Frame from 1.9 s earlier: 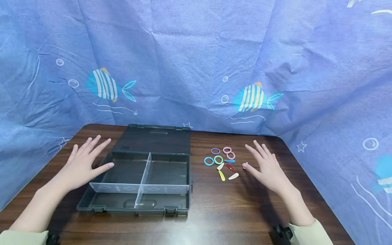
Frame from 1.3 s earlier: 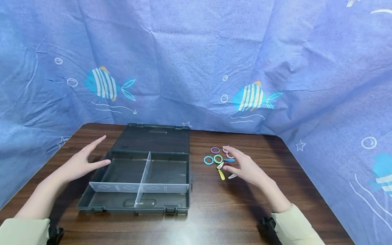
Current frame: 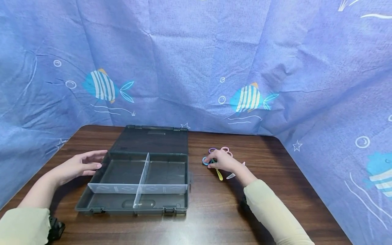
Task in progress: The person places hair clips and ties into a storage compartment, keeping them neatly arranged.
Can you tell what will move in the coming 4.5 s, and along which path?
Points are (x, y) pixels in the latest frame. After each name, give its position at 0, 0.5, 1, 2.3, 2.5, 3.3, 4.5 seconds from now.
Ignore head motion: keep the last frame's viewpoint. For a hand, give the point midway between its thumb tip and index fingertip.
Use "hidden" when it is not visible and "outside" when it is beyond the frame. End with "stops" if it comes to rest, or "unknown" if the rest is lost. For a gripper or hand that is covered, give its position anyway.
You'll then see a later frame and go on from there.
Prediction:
blue hair tie: (207, 161) (206, 163) (201, 159) (165, 148) (158, 147) (129, 156) (107, 181)
right hand: (206, 166) (206, 166) (202, 162) (166, 151) (158, 151) (128, 160) (106, 184)

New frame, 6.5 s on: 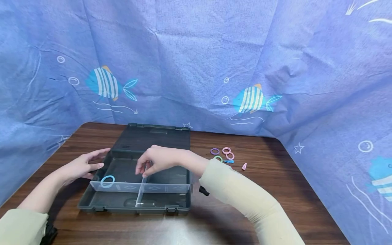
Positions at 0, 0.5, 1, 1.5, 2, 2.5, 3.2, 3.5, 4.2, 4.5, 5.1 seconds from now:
green hair tie: (218, 159) (218, 159) (218, 159) (218, 159) (218, 159) (218, 159) (219, 160) (219, 159) (215, 157) (212, 151) (202, 142)
right hand: (139, 178) (166, 170) (192, 160) (210, 154) (215, 154) (220, 157) (218, 159) (218, 158) (214, 154) (210, 149) (199, 140)

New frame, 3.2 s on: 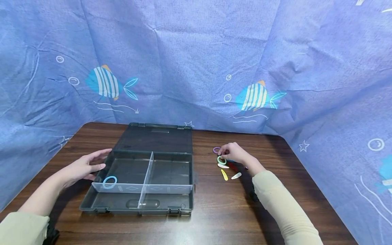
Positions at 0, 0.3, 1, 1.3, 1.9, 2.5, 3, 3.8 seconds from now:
green hair tie: (222, 160) (222, 159) (218, 157) (215, 151) (204, 142) (188, 138) (164, 139) (129, 154)
right hand: (221, 158) (220, 158) (217, 154) (213, 148) (201, 139) (185, 132) (160, 133) (123, 149)

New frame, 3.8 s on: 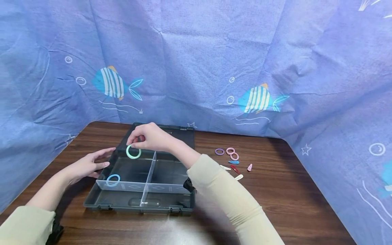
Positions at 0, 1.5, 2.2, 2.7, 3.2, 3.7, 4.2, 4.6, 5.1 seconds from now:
green hair tie: (134, 151) (128, 181) stops
right hand: (128, 146) (122, 179) (122, 179) (129, 170) (142, 155) (164, 146) (190, 139) (209, 137) (225, 138)

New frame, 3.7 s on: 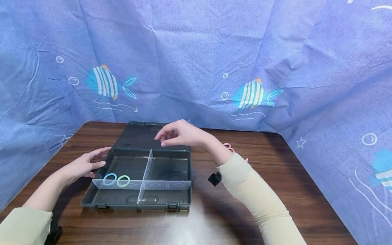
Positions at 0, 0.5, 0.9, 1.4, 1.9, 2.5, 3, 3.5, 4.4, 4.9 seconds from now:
right hand: (158, 144) (184, 136) (203, 133) (220, 134) (227, 140) (222, 143) (218, 146) (216, 147) (215, 145) (213, 141)

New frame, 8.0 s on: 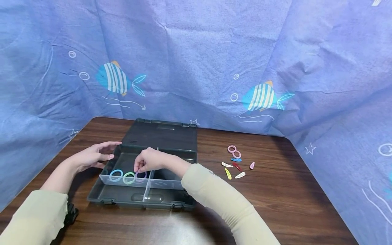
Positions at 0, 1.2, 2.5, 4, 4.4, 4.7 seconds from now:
right hand: (136, 174) (133, 177) (157, 168) (228, 144) (235, 138) (236, 137)

